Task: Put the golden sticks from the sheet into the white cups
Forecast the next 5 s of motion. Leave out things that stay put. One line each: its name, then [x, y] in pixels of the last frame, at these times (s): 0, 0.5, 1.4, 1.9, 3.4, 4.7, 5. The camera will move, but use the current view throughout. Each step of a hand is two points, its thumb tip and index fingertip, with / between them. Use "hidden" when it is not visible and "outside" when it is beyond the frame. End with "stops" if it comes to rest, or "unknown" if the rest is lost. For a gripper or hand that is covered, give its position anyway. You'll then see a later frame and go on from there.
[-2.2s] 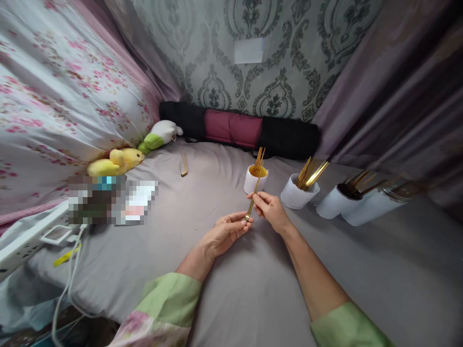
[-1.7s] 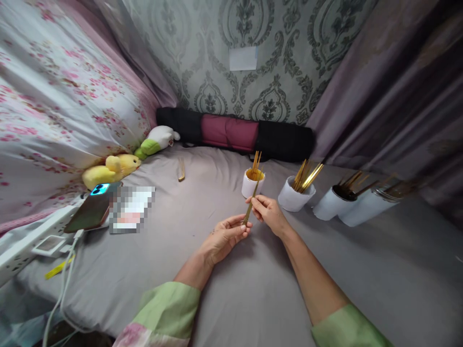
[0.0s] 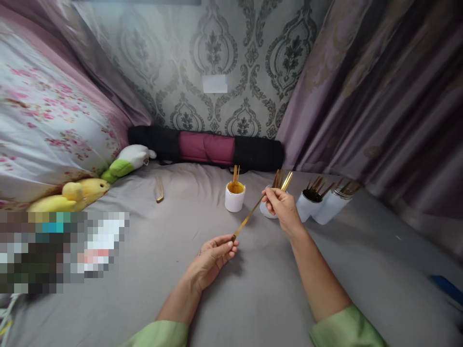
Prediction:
golden stick: [248, 217] [247, 213] [258, 170] [249, 173] [240, 179] stops
left hand: [233, 244]/[233, 238] [225, 237]/[229, 234] [219, 234]/[224, 231] stops
right hand: [269, 189]/[263, 194] [267, 183]/[264, 188] [278, 143]/[275, 151] [264, 145]/[261, 152] [243, 165]/[241, 170] [240, 168]/[238, 172] [239, 171]/[237, 176]

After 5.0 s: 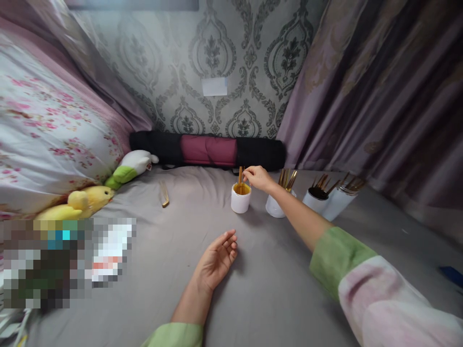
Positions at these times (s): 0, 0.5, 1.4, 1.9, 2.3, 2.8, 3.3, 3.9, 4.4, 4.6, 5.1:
left hand: [229, 235]/[233, 232] [228, 235]/[233, 232] [228, 235]/[233, 232] [228, 236]/[233, 232] [228, 235]/[233, 232] [228, 236]/[232, 233] [228, 235]/[232, 233] [231, 234]/[233, 232] [223, 229]/[224, 226] [219, 225]/[219, 223] [203, 212]/[201, 211]
right hand: [244, 172]/[242, 177] [245, 174]/[242, 180] [248, 174]/[245, 177] [255, 173]/[251, 178] [256, 180]/[251, 185] [243, 206]/[239, 212] [239, 214]/[235, 222] [240, 217]/[235, 225] stops

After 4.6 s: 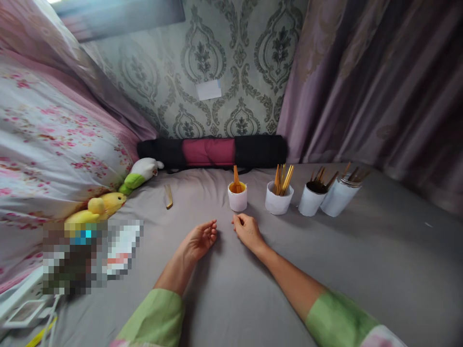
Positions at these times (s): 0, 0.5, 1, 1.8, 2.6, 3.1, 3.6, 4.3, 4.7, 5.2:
left hand: [215, 224]/[215, 221] [201, 212]/[199, 211] [185, 208]/[186, 207] [172, 205]/[172, 203] [171, 204]/[171, 204] [173, 205]/[171, 205] [173, 206]/[171, 204] [172, 205]/[170, 204] [171, 200]/[167, 201] [170, 200]/[170, 202]

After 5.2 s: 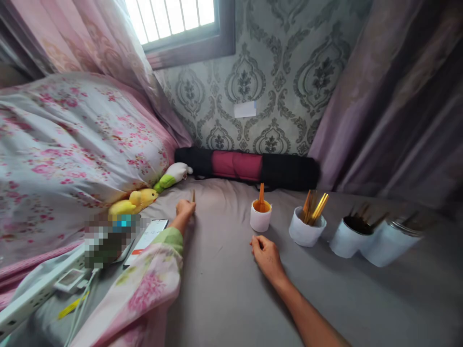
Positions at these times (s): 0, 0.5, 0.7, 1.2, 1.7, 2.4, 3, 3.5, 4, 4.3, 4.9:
golden stick: [194, 200] [196, 202] [199, 206] [207, 218] [218, 227] [227, 230] [232, 227] [247, 228] [248, 235] stops
left hand: [194, 205]/[193, 207] [200, 204]/[199, 204] [202, 208]/[204, 209] [213, 226]/[213, 222] [226, 239]/[227, 234] [238, 256]/[238, 248] [238, 259]/[241, 249] [238, 264]/[246, 254] [236, 266]/[245, 255] stops
right hand: [254, 237]/[250, 245] [253, 237]/[250, 245] [253, 237]/[250, 244] [253, 238]/[249, 245] [252, 238]/[249, 245] [251, 241]/[248, 245] [252, 239]/[248, 243] [253, 238]/[246, 242] [251, 245]/[246, 243] [248, 244]/[244, 245] [247, 243]/[244, 245]

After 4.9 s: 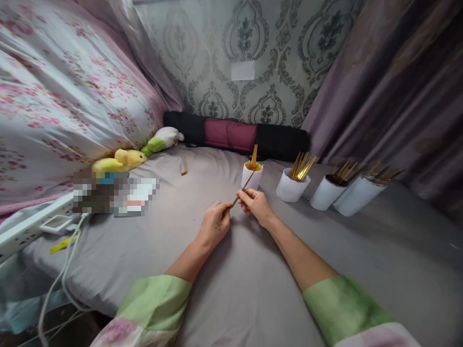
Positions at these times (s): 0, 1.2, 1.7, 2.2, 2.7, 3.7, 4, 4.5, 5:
golden stick: [243, 188] [246, 189] [246, 195] [249, 192] [251, 191] [279, 146] [280, 141] [271, 146] [263, 156]
left hand: [229, 210]/[236, 207] [236, 213]/[238, 207] [238, 215]/[239, 208] [239, 217]/[241, 210] [239, 217]/[240, 210] [232, 206]/[234, 204] stops
right hand: [240, 192]/[237, 196] [245, 190]/[243, 194] [246, 188]/[243, 193] [263, 163]/[258, 172] [269, 158]/[265, 165] [305, 117]/[301, 126] [308, 106]/[303, 117] [284, 119]/[280, 126] [269, 134]/[267, 140]

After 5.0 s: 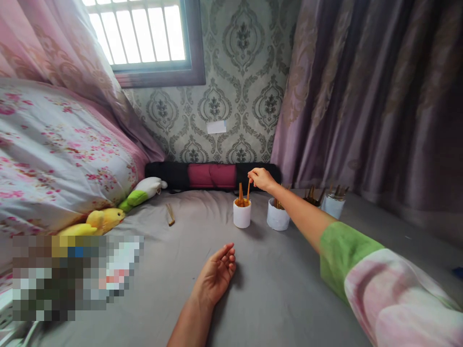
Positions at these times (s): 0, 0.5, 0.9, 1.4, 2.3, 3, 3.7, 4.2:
right hand: [250, 173]/[248, 178] [246, 180]/[245, 184] [245, 182]/[244, 186] [244, 183]/[243, 186] [243, 184]/[241, 188] [247, 184]/[245, 188] [257, 189]/[253, 195] [244, 218]/[242, 225]

